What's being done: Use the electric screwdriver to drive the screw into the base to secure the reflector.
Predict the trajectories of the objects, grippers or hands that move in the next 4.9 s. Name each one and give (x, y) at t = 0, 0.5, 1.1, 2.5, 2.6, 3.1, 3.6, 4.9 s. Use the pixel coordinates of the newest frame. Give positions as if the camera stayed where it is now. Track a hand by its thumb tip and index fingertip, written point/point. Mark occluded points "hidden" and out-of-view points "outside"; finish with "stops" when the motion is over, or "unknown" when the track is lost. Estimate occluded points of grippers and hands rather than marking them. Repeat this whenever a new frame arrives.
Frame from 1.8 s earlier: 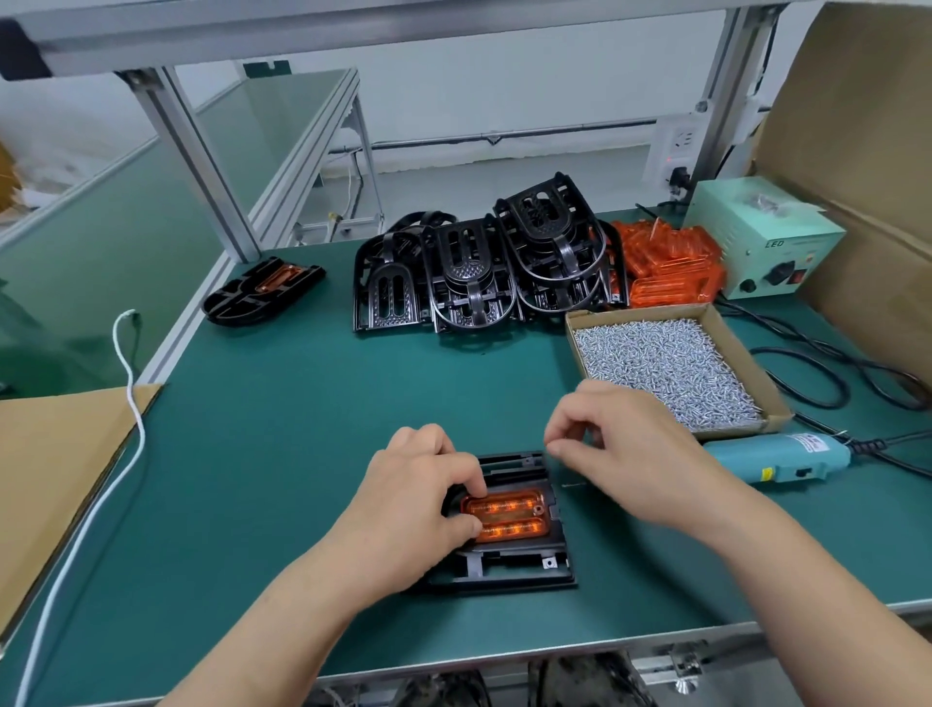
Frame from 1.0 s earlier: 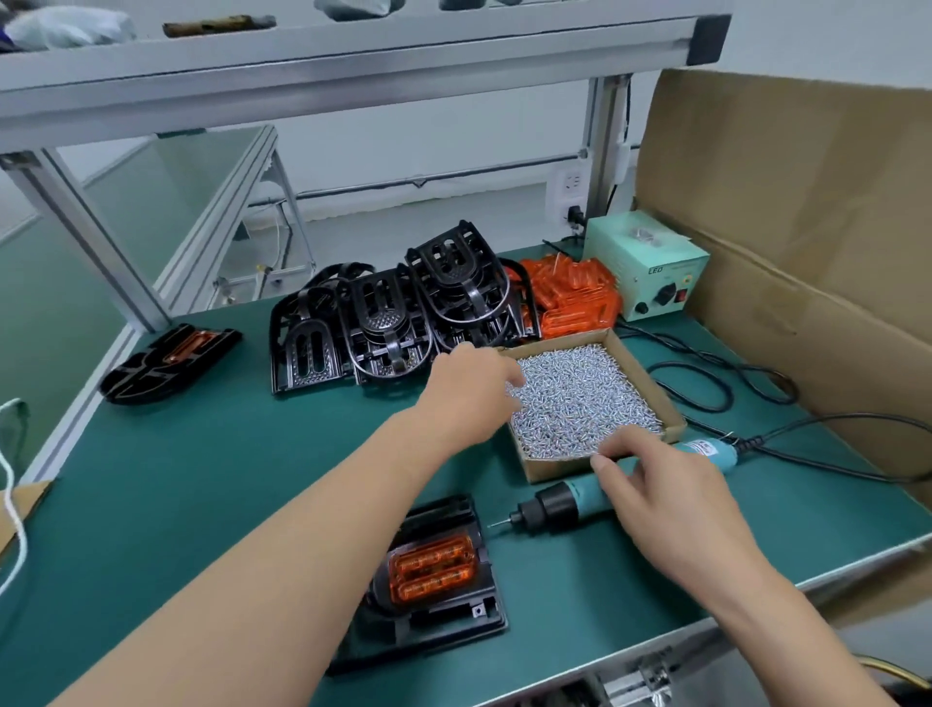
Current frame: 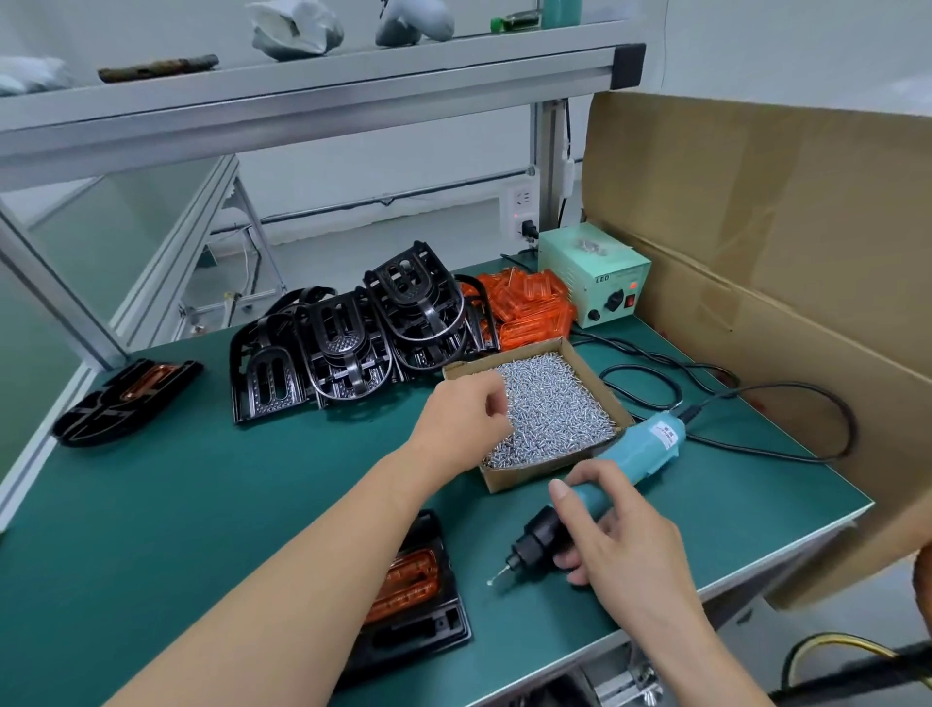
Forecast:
black plastic base with orange reflector: (405, 601) (405, 601) (405, 601) (405, 601) (405, 601) (405, 601) (386, 595) (379, 600)
teal electric screwdriver: (600, 485) (580, 394) (501, 365) (528, 357) (528, 361) (525, 357) (446, 386) (311, 447)
small silver screw: hidden (496, 401) hidden (406, 447) (408, 447) (406, 468) (417, 544) hidden
left hand: (490, 417)/(502, 417) (495, 409)/(489, 390) (423, 454)/(417, 432) (403, 459)/(404, 454) (402, 458)/(404, 455) (419, 480)/(395, 435) (427, 652)/(398, 491) (425, 645)/(413, 510)
right hand: (552, 482)/(564, 481) (544, 409)/(577, 374) (500, 308)/(473, 316) (518, 302)/(528, 321) (520, 304)/(527, 323) (511, 303)/(521, 325) (412, 359)/(431, 384) (306, 463)/(348, 468)

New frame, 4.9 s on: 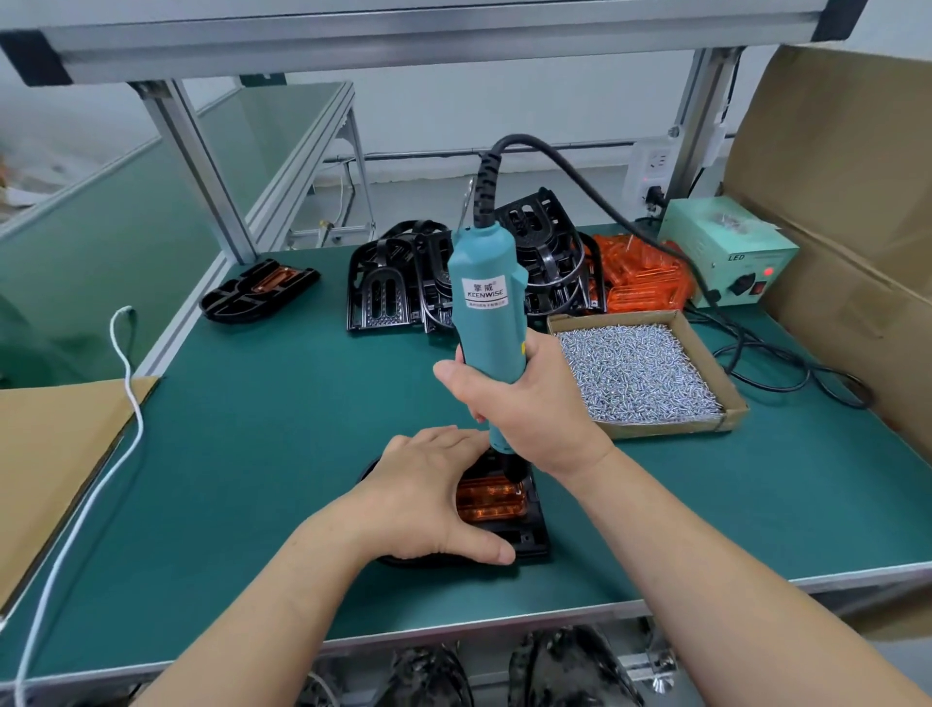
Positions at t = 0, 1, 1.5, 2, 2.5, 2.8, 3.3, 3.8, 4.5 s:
black plastic base with orange reflector: (469, 507) (487, 495) (501, 501) stops
teal electric screwdriver: (492, 335) (688, 315) (757, 392) (756, 385) (795, 329) (750, 306) (723, 301) (706, 296) (625, 272)
small silver screw: hidden hidden hidden hidden (578, 382) (553, 399) (535, 400) (521, 386) (487, 428)
left hand: (512, 552)/(506, 439) (535, 541)/(498, 413) (607, 377)/(613, 368) (614, 384)/(612, 389) (560, 380)/(563, 370) (547, 416)/(542, 399) (539, 419)/(532, 402) (525, 400)/(516, 391) (461, 457)/(438, 394)
right hand: (439, 367)/(471, 381) (636, 273)/(642, 296) (741, 339)/(730, 357) (734, 331)/(729, 350) (776, 268)/(771, 282) (737, 240)/(727, 263) (696, 240)/(699, 260) (678, 235)/(686, 259) (562, 231)/(582, 257)

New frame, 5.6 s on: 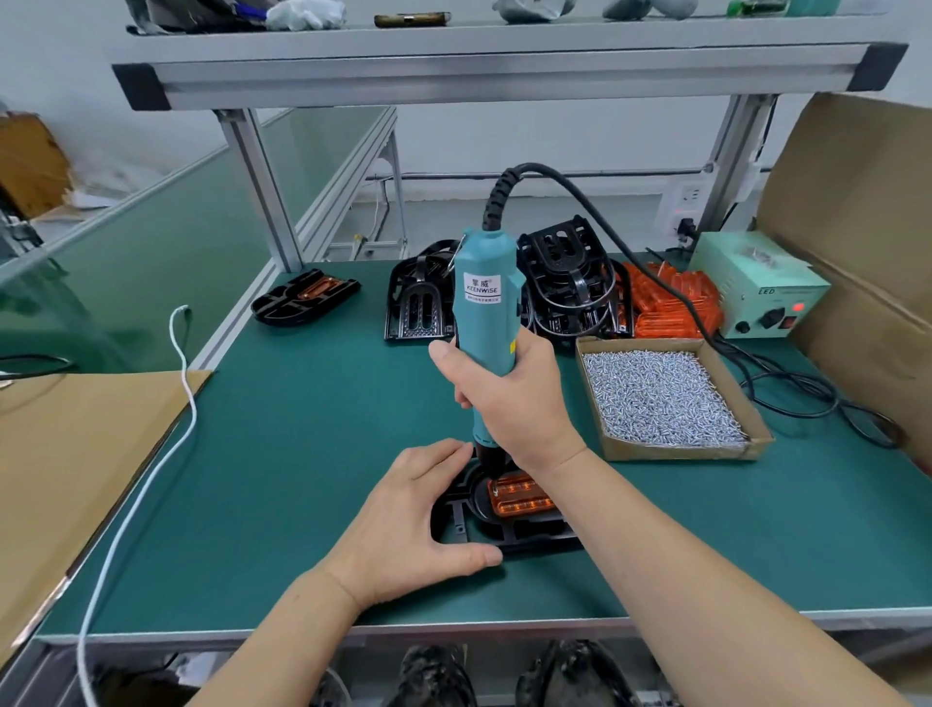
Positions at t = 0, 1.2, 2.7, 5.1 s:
black plastic base with orange reflector: (502, 507) (489, 512) (512, 485) hidden
teal electric screwdriver: (488, 343) (386, 397) (743, 395) hidden
left hand: (503, 554)/(474, 440) (491, 548)/(494, 481) (498, 543)/(467, 430) unknown
right hand: (438, 345)/(467, 367) (360, 439)/(399, 425) (770, 358)/(754, 376) unknown

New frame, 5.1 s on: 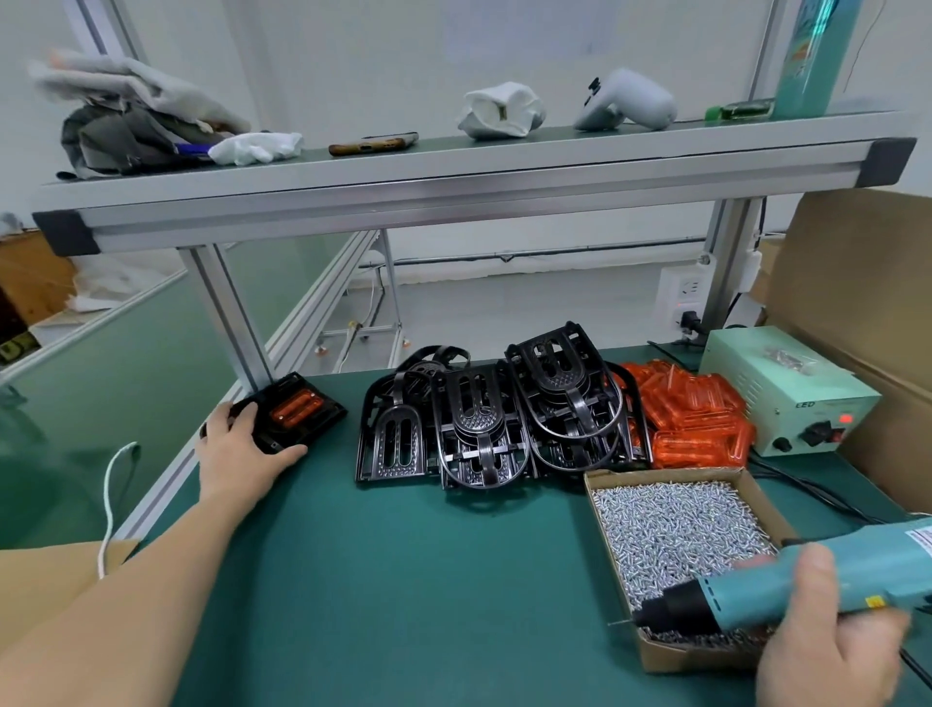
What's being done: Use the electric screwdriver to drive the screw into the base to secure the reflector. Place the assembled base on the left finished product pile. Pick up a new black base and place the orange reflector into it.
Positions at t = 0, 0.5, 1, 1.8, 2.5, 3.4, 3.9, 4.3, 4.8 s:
black plastic base: (396, 434) (396, 434) (396, 434) (392, 437) (420, 627) (511, 643) (520, 700) stops

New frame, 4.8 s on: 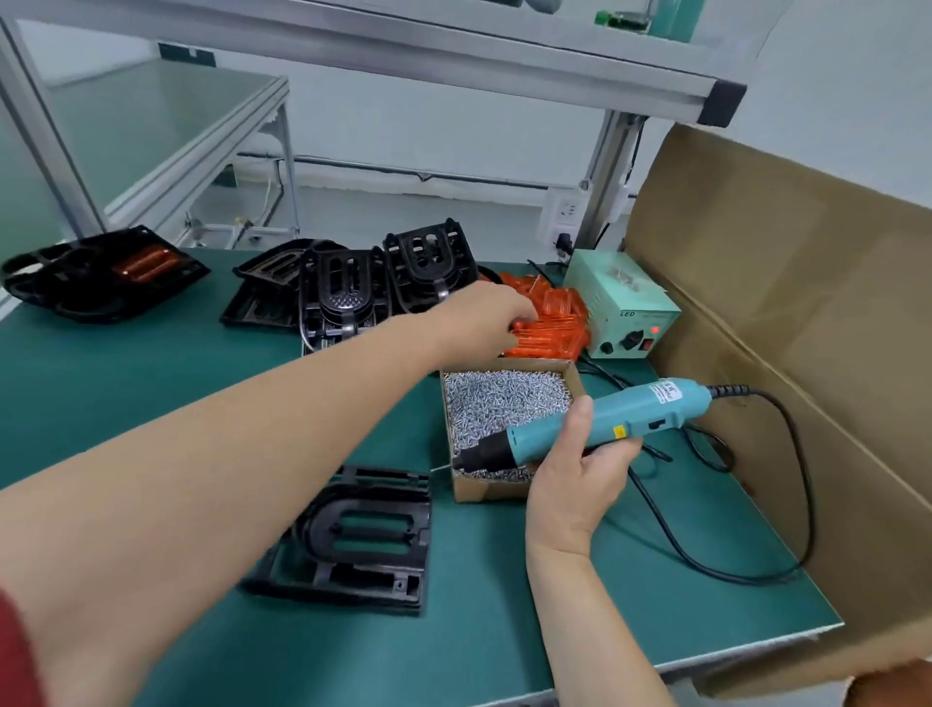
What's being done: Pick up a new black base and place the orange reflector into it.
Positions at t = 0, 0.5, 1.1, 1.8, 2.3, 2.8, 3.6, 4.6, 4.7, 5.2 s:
teal electric screwdriver: (585, 426) (583, 398) (591, 412) (593, 431) (594, 447) (587, 500) (557, 531) (535, 592) (534, 586) (535, 584)
black plastic base: (349, 536) (349, 536) (349, 536) (349, 536) (349, 536) (349, 536) (349, 536) (349, 536) (340, 515) (306, 509)
orange reflector: hidden hidden (519, 354) (373, 473) (363, 468) (349, 483) (339, 475) (290, 533) (273, 535) (292, 471)
left hand: (512, 332)/(526, 323) (546, 341)/(557, 322) (529, 333)/(521, 333) (391, 443)/(391, 438) (359, 445)/(383, 428) (315, 459)/(372, 449) (342, 445)/(334, 448) (294, 495)/(300, 498) (274, 494)/(283, 498) (273, 447)/(278, 452)
right hand: (588, 396)/(599, 409) (586, 403)/(592, 414) (595, 403)/(600, 412) (592, 398)/(605, 399) (606, 407)/(612, 420) (602, 450)/(602, 477) (580, 486)/(569, 521) (483, 556)/(487, 520) (481, 554)/(483, 512) (446, 492)/(448, 470)

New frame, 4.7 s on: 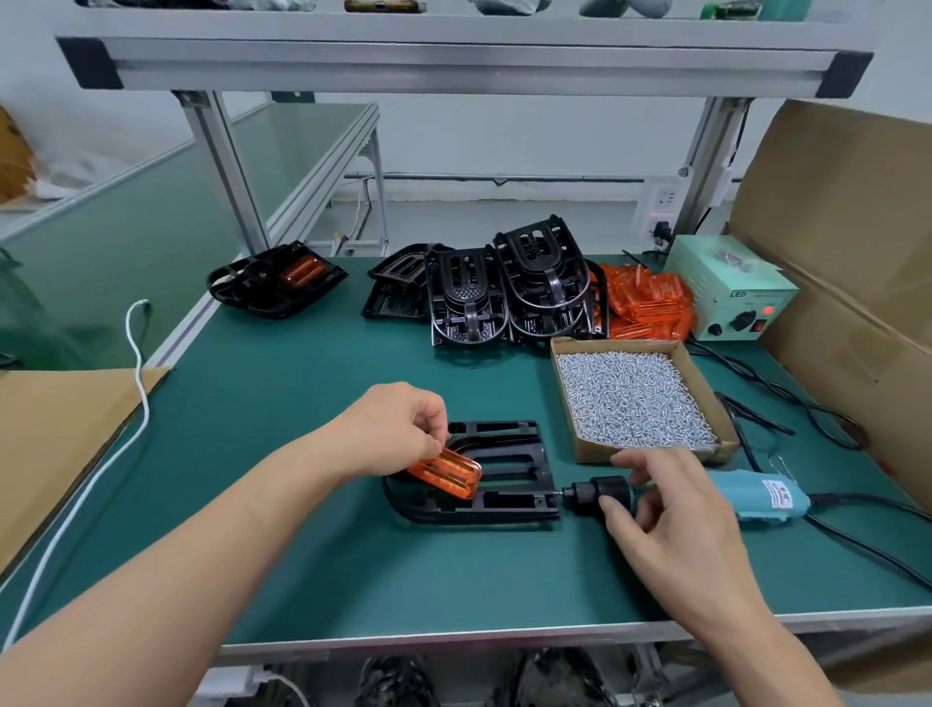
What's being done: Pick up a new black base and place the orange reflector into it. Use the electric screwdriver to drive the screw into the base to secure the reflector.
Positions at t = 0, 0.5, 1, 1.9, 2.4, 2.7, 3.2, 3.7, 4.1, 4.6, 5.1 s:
black plastic base: (473, 474) (446, 466) (446, 479) (451, 482) (450, 479) (448, 481) (449, 474) (450, 473) (473, 481) stops
orange reflector: (444, 471) (452, 421) (463, 425) (463, 457) (461, 461) (460, 465) (474, 466) (493, 471) stops
small silver screw: hidden hidden hidden hidden hidden hidden hidden hidden hidden (613, 373) (549, 380)
left hand: (430, 447)/(440, 449) (426, 410)/(432, 414) (435, 409)/(447, 419) (457, 521)/(474, 370) (456, 521)/(470, 373) (454, 523)/(470, 374) (454, 519)/(479, 413) (451, 521)/(470, 466) (488, 482)/(491, 446) (529, 415)/(540, 411) (551, 387)/(562, 396)
right hand: (608, 507)/(610, 468) (575, 450)/(577, 431) (457, 444)/(446, 412) (463, 481)/(459, 445) (466, 481)/(464, 447) (469, 483)/(466, 449) (504, 457)/(492, 443) (610, 379)/(604, 375) (613, 385)/(609, 393) (611, 369)/(618, 376) (552, 375)/(548, 386)

